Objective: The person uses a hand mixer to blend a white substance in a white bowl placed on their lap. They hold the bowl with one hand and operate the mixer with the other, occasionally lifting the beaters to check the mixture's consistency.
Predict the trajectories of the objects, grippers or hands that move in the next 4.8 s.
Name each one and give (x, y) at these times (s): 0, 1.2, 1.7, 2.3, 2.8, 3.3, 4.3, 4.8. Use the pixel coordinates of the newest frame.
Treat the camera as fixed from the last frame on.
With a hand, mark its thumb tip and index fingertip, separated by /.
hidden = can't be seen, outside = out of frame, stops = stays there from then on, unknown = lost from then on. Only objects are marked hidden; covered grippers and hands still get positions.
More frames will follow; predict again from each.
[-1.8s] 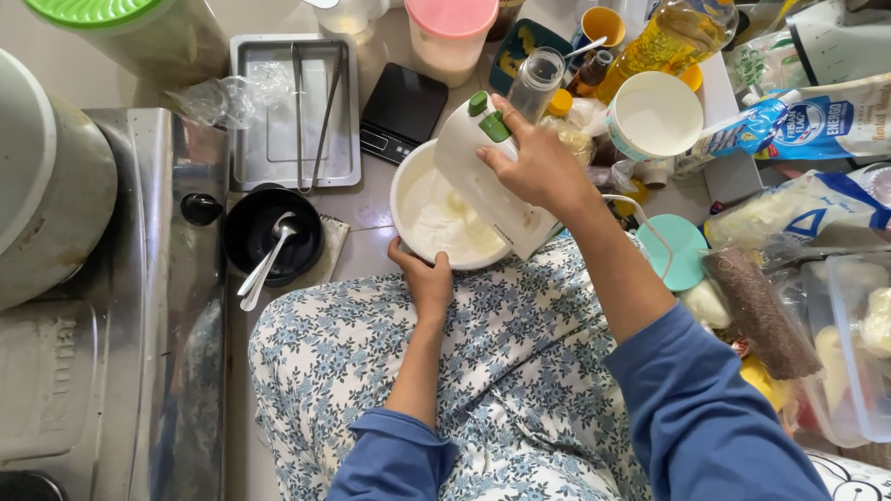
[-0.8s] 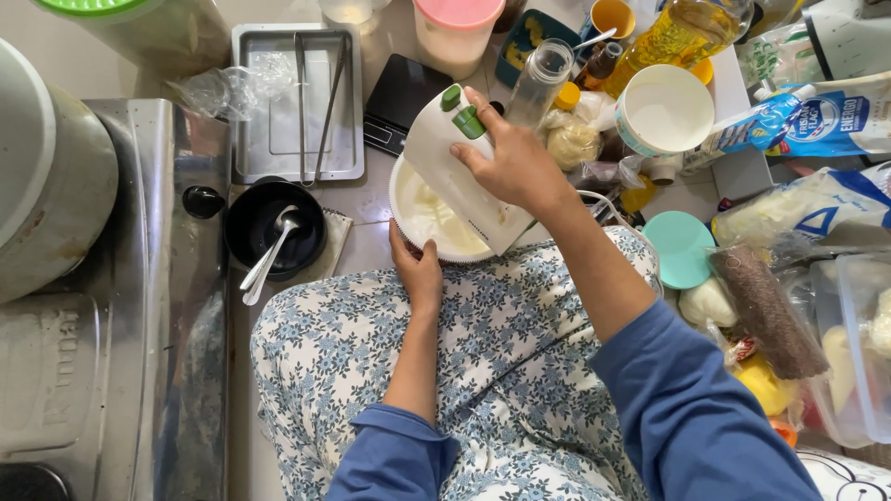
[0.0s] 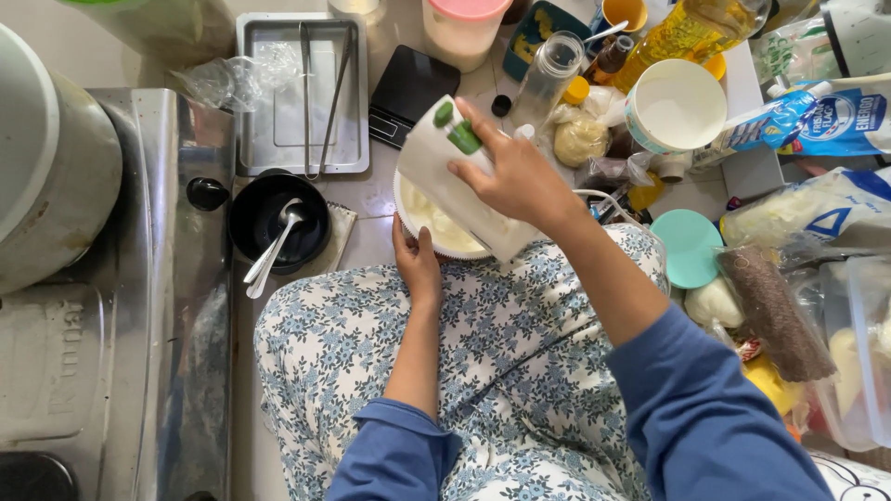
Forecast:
white and green hand mixer: (465, 178) (514, 224) (525, 167) (553, 230) (485, 167) (553, 231) (559, 226) (540, 182)
white mixing bowl: (457, 195) (470, 186) (471, 186) (471, 185) (472, 188) (473, 185) (478, 190) (479, 189)
left hand: (421, 232)/(393, 213) (438, 237)/(398, 205) (443, 235)/(401, 206) (437, 235)/(396, 209) (444, 238)/(402, 206) (441, 234)/(398, 206) (436, 231)/(402, 202) (460, 247)/(414, 223)
right hand: (452, 174)/(454, 104) (503, 225)/(509, 153) (514, 156)/(541, 90) (549, 237)/(560, 159) (470, 167)/(493, 94) (551, 233)/(565, 172) (566, 224)/(578, 180) (547, 178)/(560, 119)

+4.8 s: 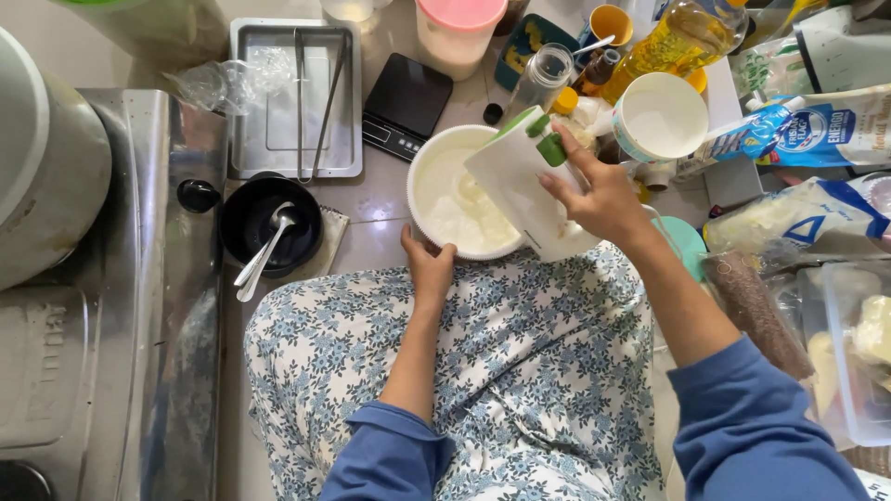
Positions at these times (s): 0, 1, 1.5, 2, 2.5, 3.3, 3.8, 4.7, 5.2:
white and green hand mixer: (535, 184) (532, 199) (485, 161) (477, 181) (544, 189) (557, 210) (472, 177) (471, 170) (548, 193)
white mixing bowl: (473, 192) (459, 175) (455, 174) (455, 173) (461, 177) (460, 181) stops
left hand: (454, 250)/(408, 226) (445, 238)/(395, 220) (444, 231)/(399, 207) (439, 229)/(390, 208) (443, 235)/(392, 205) stops
right hand: (541, 180)/(554, 123) (534, 191)/(548, 129) (483, 149)/(497, 85) (474, 179)/(481, 114) (549, 183)/(568, 126) (565, 209)/(586, 146) (466, 180)/(478, 106) (458, 183)/(471, 101) (548, 189)/(572, 123)

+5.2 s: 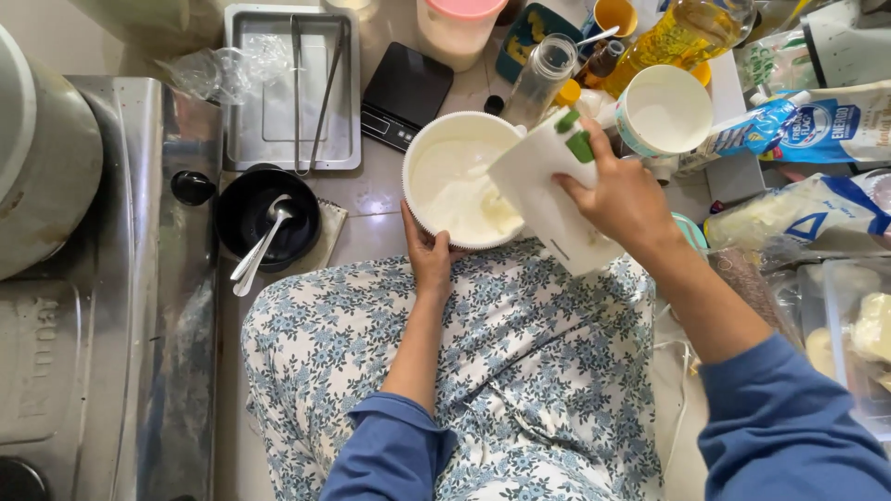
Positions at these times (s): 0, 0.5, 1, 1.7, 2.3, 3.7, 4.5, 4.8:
white and green hand mixer: (555, 189) (487, 154) (547, 209) (518, 197) (524, 171) (535, 188) (540, 197) (481, 140)
white mixing bowl: (469, 180) (463, 180) (484, 195) (480, 188) (470, 183) (460, 175) stops
left hand: (445, 235)/(398, 201) (433, 229)/(393, 194) (449, 242)/(409, 224) (433, 225)/(396, 222) (451, 232)/(408, 216) (447, 238)/(390, 206) stops
right hand: (555, 185)/(581, 118) (492, 144)/(501, 79) (555, 203)/(561, 139) (521, 189)/(532, 121) (526, 168)/(540, 113) (561, 204)/(554, 139) (572, 209)/(563, 145) (501, 157)/(486, 87)

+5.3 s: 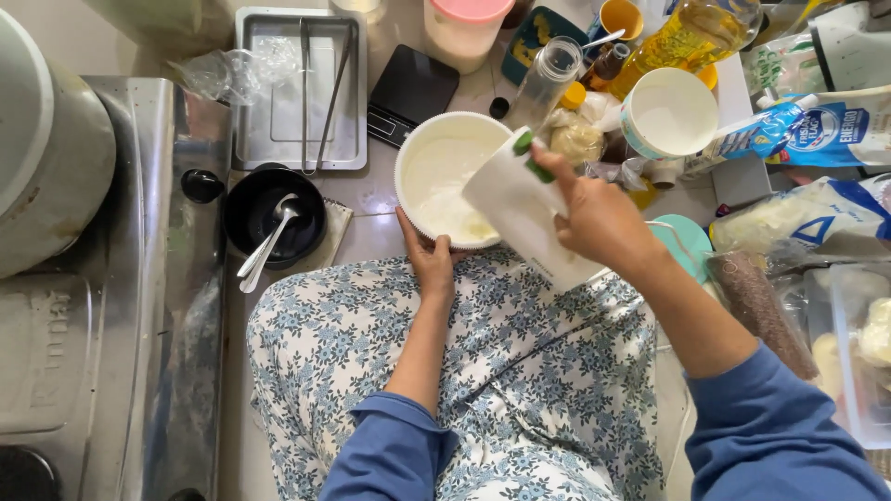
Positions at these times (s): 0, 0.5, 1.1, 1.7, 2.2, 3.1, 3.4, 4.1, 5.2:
white and green hand mixer: (530, 207) (467, 154) (544, 191) (488, 214) (514, 231) (472, 136) (471, 135) (499, 175) (497, 227)
right hand: (557, 226)/(530, 161) (497, 177)/(469, 104) (579, 208)/(567, 141) (515, 237)/(495, 170) (547, 252)/(527, 193) (505, 146)/(474, 75) (502, 147)/(472, 75) (526, 198)/(513, 127) (533, 252)/(515, 195)

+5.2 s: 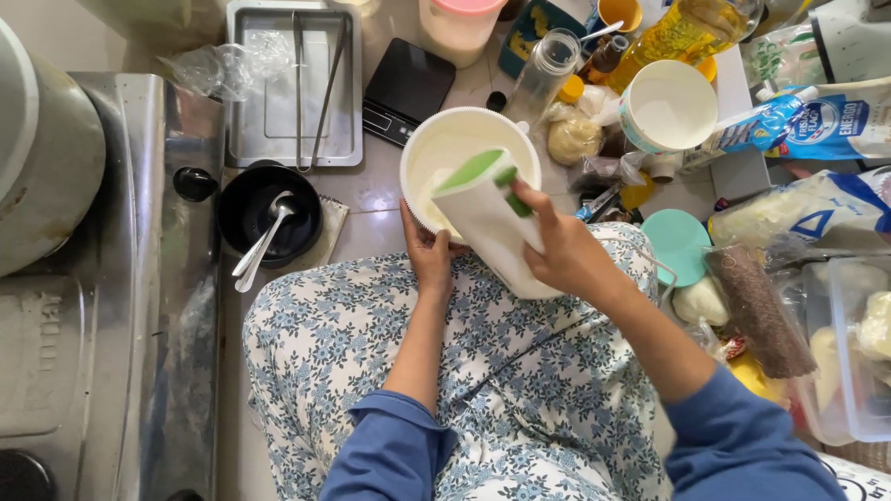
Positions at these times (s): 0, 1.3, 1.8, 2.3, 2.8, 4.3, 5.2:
white and green hand mixer: (497, 224) (468, 130) (489, 144) (555, 189) (564, 218) (556, 229) (660, 226)
white mixing bowl: (469, 175) (456, 184) (450, 185) (480, 183) (484, 176) (500, 169) (574, 180)
left hand: (445, 235)/(394, 199) (446, 245)/(406, 230) (435, 239)/(395, 221) (450, 228)/(408, 205) (451, 227)/(415, 213) (473, 221)/(428, 202) (529, 219)/(493, 192)
right hand: (534, 250)/(516, 191) (500, 137)/(472, 65) (522, 162)/(494, 84) (589, 210)/(576, 138) (597, 244)/(591, 178) (571, 259)/(594, 207) (668, 248)/(699, 180)

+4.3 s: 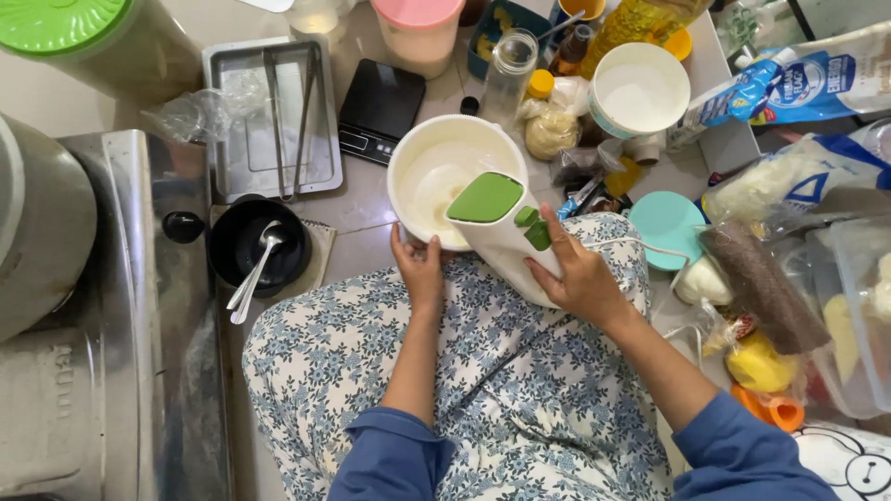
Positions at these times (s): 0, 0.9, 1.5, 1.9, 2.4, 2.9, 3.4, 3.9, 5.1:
white and green hand mixer: (510, 238) (609, 223) (617, 203) (614, 208) (616, 208) (613, 208) (612, 209) (608, 210) (595, 217)
white mixing bowl: (457, 182) (534, 182) (533, 164) (527, 170) (532, 169) (532, 166) (532, 167) (533, 168) (526, 169)
left hand: (437, 237)/(392, 224) (494, 227)/(456, 204) (511, 221)/(465, 200) (480, 204)/(446, 198) (489, 209)/(450, 197) (511, 220)/(465, 197) (488, 210)/(449, 199) (511, 220)/(467, 197) (502, 220)/(465, 200)
right hand: (531, 265)/(542, 212) (622, 244)/(640, 172) (630, 227)/(668, 164) (628, 228)/(665, 171) (622, 227)/(660, 168) (621, 228)/(658, 172) (619, 232)/(656, 174) (614, 236)/(652, 172) (607, 240)/(622, 195)

